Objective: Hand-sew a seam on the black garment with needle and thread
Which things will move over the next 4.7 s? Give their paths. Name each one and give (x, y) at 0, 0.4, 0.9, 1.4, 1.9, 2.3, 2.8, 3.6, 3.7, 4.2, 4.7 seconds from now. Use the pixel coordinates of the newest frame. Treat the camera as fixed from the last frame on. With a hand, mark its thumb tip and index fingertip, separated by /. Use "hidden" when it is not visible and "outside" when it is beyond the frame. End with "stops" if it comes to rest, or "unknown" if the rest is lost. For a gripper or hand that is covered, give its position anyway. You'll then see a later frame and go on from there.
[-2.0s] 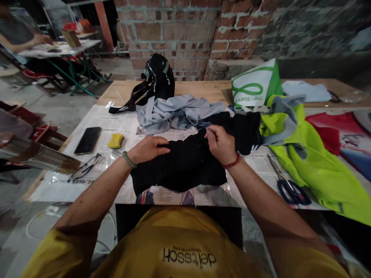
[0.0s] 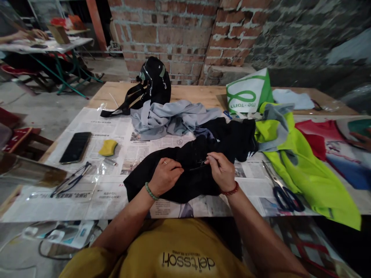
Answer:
black garment: (192, 158) (188, 161) (187, 155) (187, 156) (187, 154) (187, 152) stops
sewing needle with white thread: (205, 159) (201, 148) (186, 167) (184, 169) (182, 167) (182, 166) (180, 162) (179, 170) (178, 169) (178, 168) (179, 164)
right hand: (211, 158)/(207, 155) (208, 137)/(203, 134) (193, 166)/(187, 167) (191, 169)/(183, 171) (182, 164)/(183, 169) (182, 164)/(190, 171) (185, 163)/(180, 165) (183, 173)/(178, 173) (182, 172)/(179, 173) (182, 170)/(178, 171) (184, 167)/(180, 167)

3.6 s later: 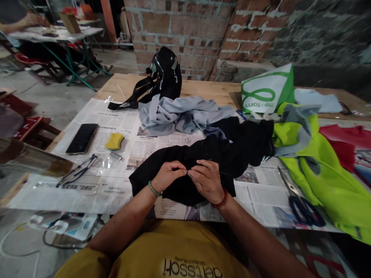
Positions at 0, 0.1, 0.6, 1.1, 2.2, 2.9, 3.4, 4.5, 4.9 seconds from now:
black garment: (198, 153) (198, 152) (197, 152) (197, 150) (196, 162) (199, 162) (198, 161) stops
sewing needle with white thread: (188, 171) (188, 170) (188, 169) (189, 164) (202, 145) (218, 128) (227, 117) (207, 159) (192, 179)
right hand: (192, 174)/(188, 174) (192, 174)/(188, 174) (193, 172)/(188, 172) (195, 168)/(191, 167) (210, 146)/(202, 143) (223, 124)/(216, 123) (235, 108)/(227, 102) (215, 164)/(209, 158) (196, 184)/(190, 180)

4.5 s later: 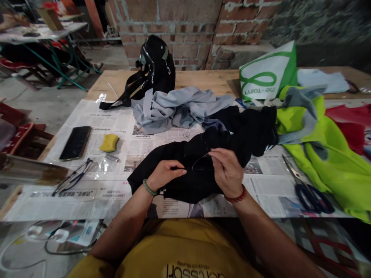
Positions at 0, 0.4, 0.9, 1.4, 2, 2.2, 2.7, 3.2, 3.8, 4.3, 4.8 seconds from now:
black garment: (198, 154) (199, 155) (199, 154) (199, 154) (197, 150) (199, 148) (202, 150) (206, 148) stops
sewing needle with white thread: (206, 154) (192, 177) (191, 174) (192, 175) (195, 162) (188, 166) (191, 168) stops
left hand: (186, 171)/(185, 171) (186, 170)/(185, 169) (187, 171)/(187, 170) (191, 175)/(191, 175) (185, 169)/(190, 170) (184, 168)/(189, 169) (185, 168)/(188, 168) (191, 180)/(191, 164) (195, 181)/(193, 166) stops
right hand: (215, 159)/(208, 153) (197, 182)/(190, 179) (194, 179)/(188, 180) (193, 177)/(191, 183) (201, 157)/(199, 162) (188, 165)/(189, 170) (194, 167)/(192, 170) (196, 163)/(193, 166) (195, 164)/(192, 167) stops

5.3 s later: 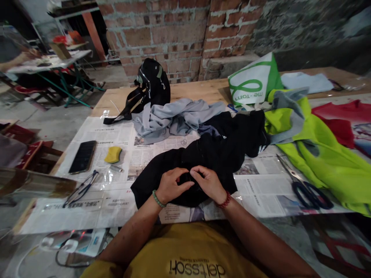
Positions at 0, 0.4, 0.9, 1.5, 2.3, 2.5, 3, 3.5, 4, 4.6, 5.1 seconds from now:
black garment: (198, 154) (198, 154) (197, 154) (196, 152) (195, 152) (194, 153) (191, 163) (192, 161) (191, 162) (192, 160) (192, 166)
sewing needle with white thread: (190, 172) (191, 175) (190, 174) (189, 170) (188, 168) (189, 166) (194, 160) (194, 146) (209, 124) (218, 115) (181, 163)
left hand: (192, 182)/(189, 172) (194, 184)/(193, 175) (192, 182)/(192, 181) (188, 176)/(189, 178) (184, 173)/(185, 175) (183, 172)/(184, 175) (185, 175)/(185, 178) (183, 173)/(182, 176) (182, 173)/(182, 176) (182, 172)/(183, 176) (177, 176)/(178, 176)
right hand: (191, 171)/(190, 175) (192, 170)/(189, 170) (189, 172)/(191, 175) (190, 166)/(192, 167) (188, 160)/(191, 162) (190, 156)/(193, 157) (196, 149)/(199, 151) (201, 136)/(201, 135) (217, 117)/(213, 114) (230, 98)/(225, 96) (182, 161)/(181, 162)

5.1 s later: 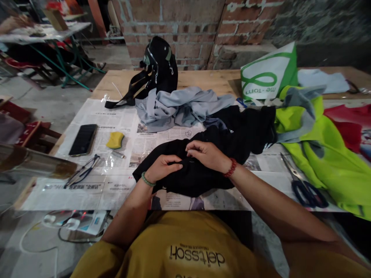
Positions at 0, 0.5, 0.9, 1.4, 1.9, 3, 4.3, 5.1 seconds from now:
black garment: (198, 158) (198, 148) (197, 147) (196, 148) (196, 145) (197, 147) (205, 150) (205, 150)
sewing needle with white thread: (187, 153) (191, 163) (189, 165) (188, 164) (190, 159) (193, 166) stops
left hand: (183, 166)/(183, 166) (185, 170)/(186, 169) (185, 169)/(186, 168) (186, 169)/(187, 168) (186, 167)/(187, 167) (192, 170)/(194, 171) (192, 170)/(191, 168) (193, 168)/(191, 169)
right hand: (189, 151)/(187, 153) (197, 163)/(190, 167) (195, 167)/(190, 171) (195, 164)/(187, 169) (192, 160)/(190, 153) (190, 156)/(195, 165) (201, 173)/(195, 165) (195, 169)/(192, 168)

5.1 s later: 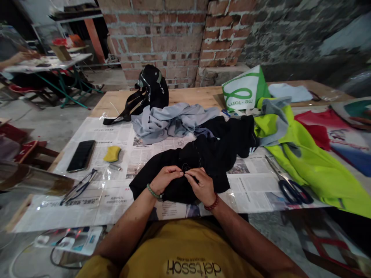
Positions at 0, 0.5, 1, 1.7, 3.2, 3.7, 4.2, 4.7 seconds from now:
sewing needle with white thread: (185, 172) (188, 173) (189, 171) (192, 168) (229, 144) (248, 144) (209, 165) (216, 165)
left hand: (184, 174)/(183, 175) (187, 173)/(185, 175) (188, 175)/(185, 178) (187, 176)/(183, 178) (183, 177)/(178, 177) (175, 170)/(173, 168) (174, 180)/(174, 176) (176, 178)/(174, 176)
right hand: (186, 175)/(183, 174) (191, 174)/(189, 177) (192, 169)/(190, 169) (193, 166)/(191, 167) (259, 135)/(256, 134) (288, 133)/(286, 132) (216, 159)/(211, 160) (225, 156)/(221, 156)

